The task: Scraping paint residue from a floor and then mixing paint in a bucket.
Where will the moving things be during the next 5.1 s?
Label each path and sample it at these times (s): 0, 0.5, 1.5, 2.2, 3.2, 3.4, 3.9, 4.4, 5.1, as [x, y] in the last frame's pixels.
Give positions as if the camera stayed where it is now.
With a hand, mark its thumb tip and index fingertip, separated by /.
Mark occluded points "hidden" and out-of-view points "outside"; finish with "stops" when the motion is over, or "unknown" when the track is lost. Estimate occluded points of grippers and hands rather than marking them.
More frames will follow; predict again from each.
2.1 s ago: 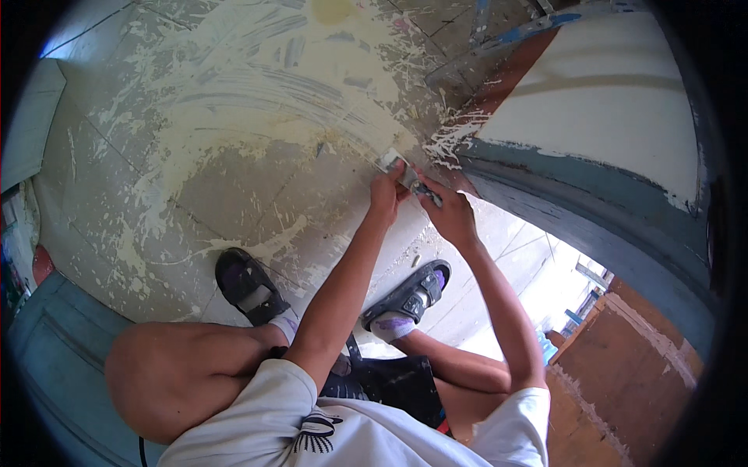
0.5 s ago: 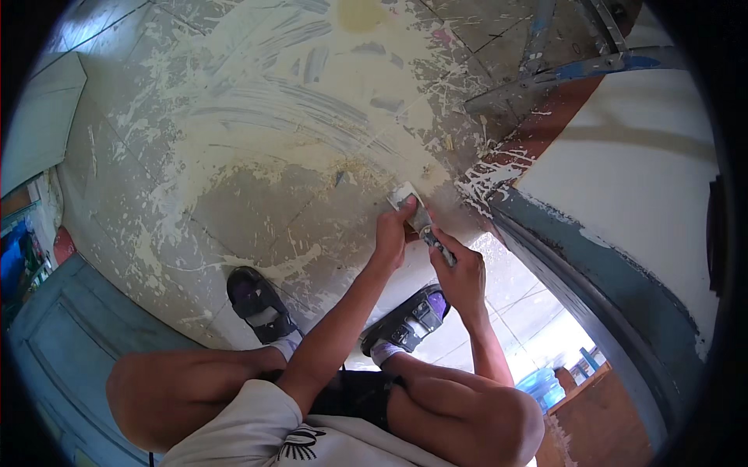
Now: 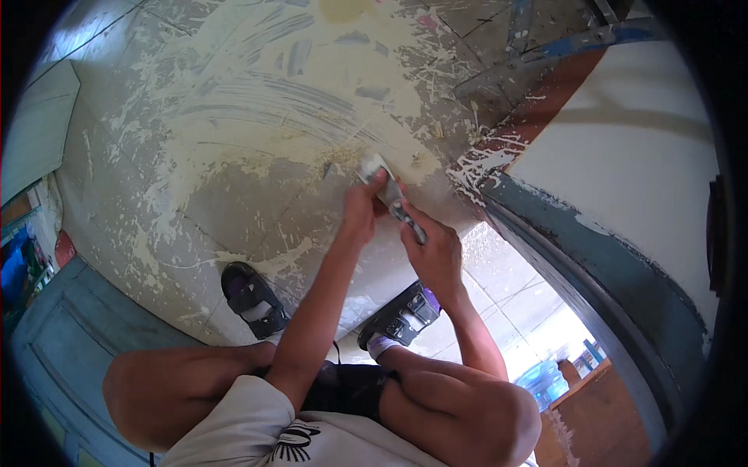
metal paint scraper: [393, 198] [415, 226] [424, 233] [422, 221] [441, 200] [430, 210] [421, 216] [418, 220] [407, 222]
left hand: [378, 172]/[389, 176] [412, 196]/[419, 208] [421, 205]/[425, 214] [421, 190]/[422, 199] [440, 179]/[443, 188] [428, 182]/[430, 191] [420, 193]/[424, 197] [416, 194]/[421, 202] [408, 194]/[415, 201]
right hand: [406, 228]/[406, 207] [420, 257]/[425, 234] [426, 262]/[435, 240] [427, 250]/[436, 229] [443, 234]/[452, 214] [438, 240]/[448, 219] [430, 251]/[437, 230] [427, 252]/[434, 232] [420, 253]/[428, 232]

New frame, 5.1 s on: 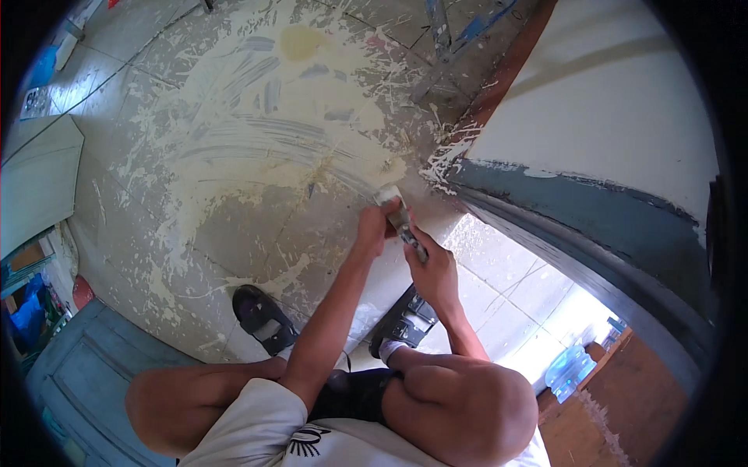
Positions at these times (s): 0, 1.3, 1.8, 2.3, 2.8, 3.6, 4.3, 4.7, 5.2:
metal paint scraper: [402, 225] [407, 221] [369, 231] [359, 288] [368, 292] [344, 286] [353, 296] [350, 302] [330, 284]
left hand: [401, 201]/[410, 207] [398, 192]/[404, 196] [352, 204]/[375, 206] [331, 257]/[353, 258] [331, 259]/[352, 260] [319, 261]/[341, 260] [319, 263]/[340, 261] [319, 271]/[341, 270] [298, 256]/[320, 253]
right hand: [415, 250]/[421, 231] [412, 240]/[416, 219] [384, 254]/[386, 241] [362, 285]/[360, 305] [368, 289]/[368, 308] [350, 288]/[350, 308] [350, 293]/[350, 312] [350, 298]/[350, 316] [328, 282]/[331, 301]

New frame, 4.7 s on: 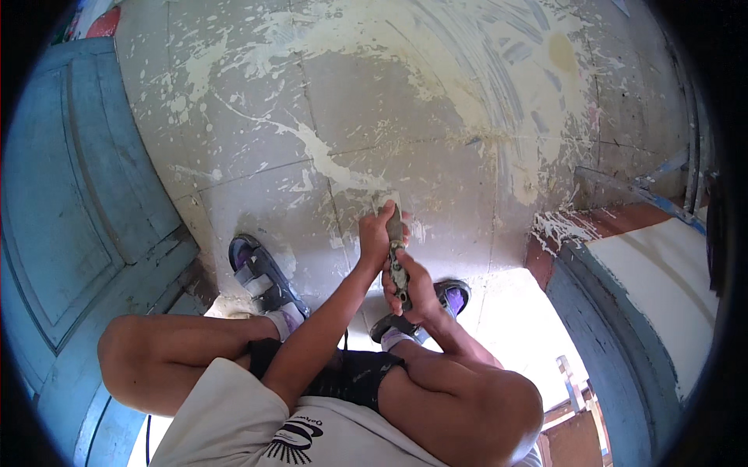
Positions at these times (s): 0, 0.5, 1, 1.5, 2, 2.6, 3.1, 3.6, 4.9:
metal paint scraper: [396, 251] [394, 220] [433, 275] [427, 282] [426, 287] [425, 291] [383, 263] [439, 219] hidden
left hand: [391, 199]/[405, 214] [384, 167]/[401, 183] [428, 238]/[439, 261] [427, 242]/[430, 260] [427, 242]/[433, 262] [416, 255]/[430, 274] [369, 232]/[385, 244] [401, 200]/[364, 194] unknown
right hand: [404, 248]/[389, 265] [402, 218]/[388, 237] [443, 284]/[430, 294] [433, 287]/[418, 300] [433, 287]/[419, 301] [431, 296]/[421, 313] [386, 267]/[382, 284] [467, 238]/[485, 220] unknown

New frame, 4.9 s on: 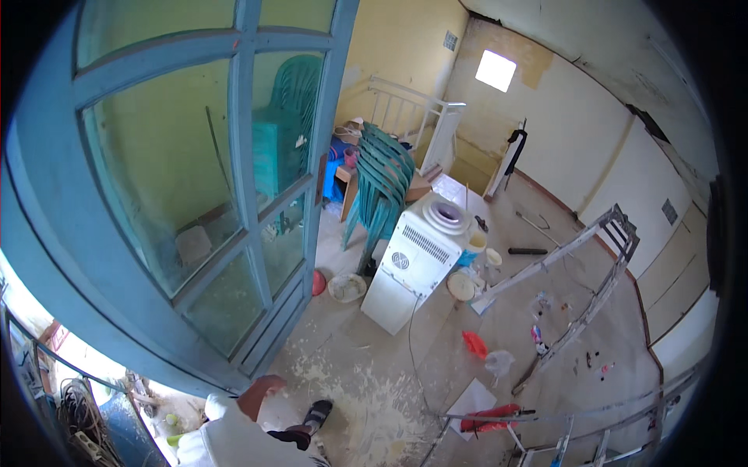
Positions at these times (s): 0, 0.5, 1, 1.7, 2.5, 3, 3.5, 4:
left hand: [285, 394]/[281, 392] [318, 347]/[321, 349] [346, 333]/[344, 336] [457, 291]/[454, 294] [442, 222]/[442, 230] [423, 202]/[421, 204] [404, 153]/[402, 156] [414, 163]/[412, 167]
right hand: [375, 461]/[370, 460] [462, 388]/[459, 381] [492, 325]/[492, 321] [504, 287]/[504, 289] [490, 237]/[490, 241] [487, 219]/[486, 224] [458, 196]/[457, 200] [452, 190]/[449, 193]

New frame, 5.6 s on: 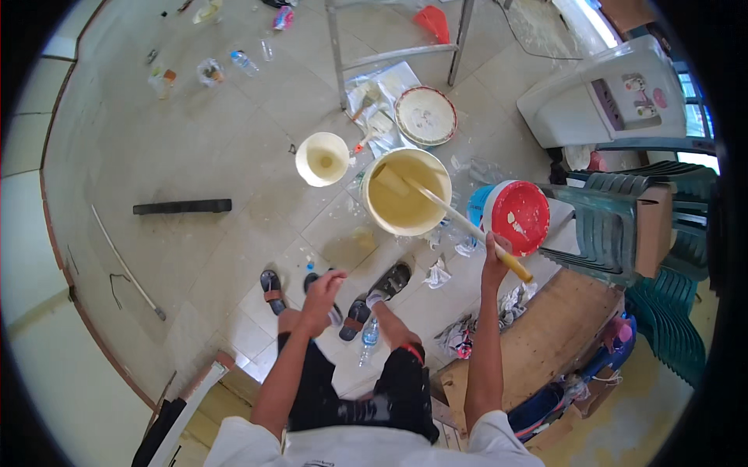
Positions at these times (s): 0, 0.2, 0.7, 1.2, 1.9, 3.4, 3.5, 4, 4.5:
long wooden stirring stick: [467, 224] [469, 219] [476, 191] [495, 208] [495, 209] [507, 200] stops
paint-coated plastic cup: [393, 181] [393, 181] [393, 181] [393, 181] [393, 181] [404, 188] [410, 187] [418, 174] [416, 173]
left hand: [333, 278]/[337, 274] [374, 242]/[378, 238] [398, 217]/[404, 218] [401, 214]/[405, 217] [405, 217]/[408, 220] [402, 223]/[403, 226] stops
right hand: [491, 237]/[491, 234] [481, 220]/[478, 217] [501, 188]/[489, 198] [500, 193]/[493, 210] [507, 205]/[504, 211] [406, 207]/[409, 207] [410, 208]/[413, 208] [406, 197]/[409, 198] [402, 196]/[404, 195]

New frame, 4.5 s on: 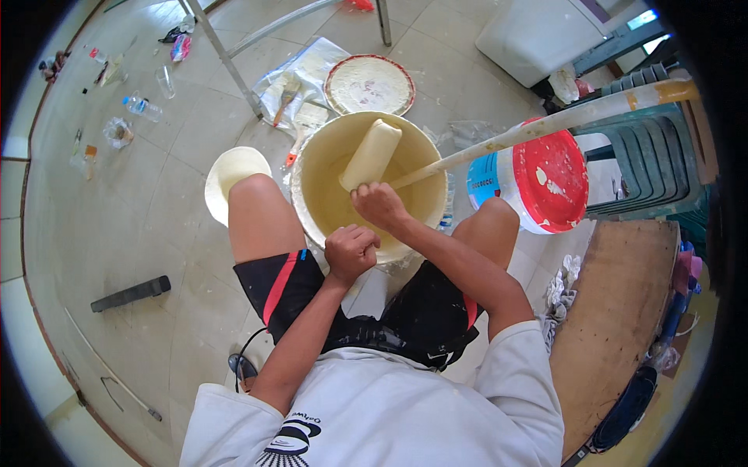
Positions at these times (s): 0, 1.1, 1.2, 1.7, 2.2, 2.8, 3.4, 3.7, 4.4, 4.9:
paint-coated plastic cup: [370, 156] [367, 153] [363, 149] [368, 155] [374, 148] [335, 170] [355, 204] [351, 209] [374, 167] [377, 174]
left hand: [365, 240]/[371, 245] [359, 242]/[361, 247] [357, 241]/[360, 247] [358, 241]/[361, 247] [367, 238]/[367, 240] [345, 239]/[344, 242] [365, 241]/[365, 245] [343, 175]/[343, 170] [367, 199]/[369, 221] [354, 178]/[353, 196]
right hand: [363, 201]/[365, 200] [365, 196]/[370, 195] [363, 195]/[368, 194] [363, 199]/[366, 197] [365, 194]/[370, 194] [333, 199]/[341, 198] [359, 241]/[365, 237] [362, 227]/[362, 220] [378, 210]/[384, 210] [484, 137]/[514, 144]

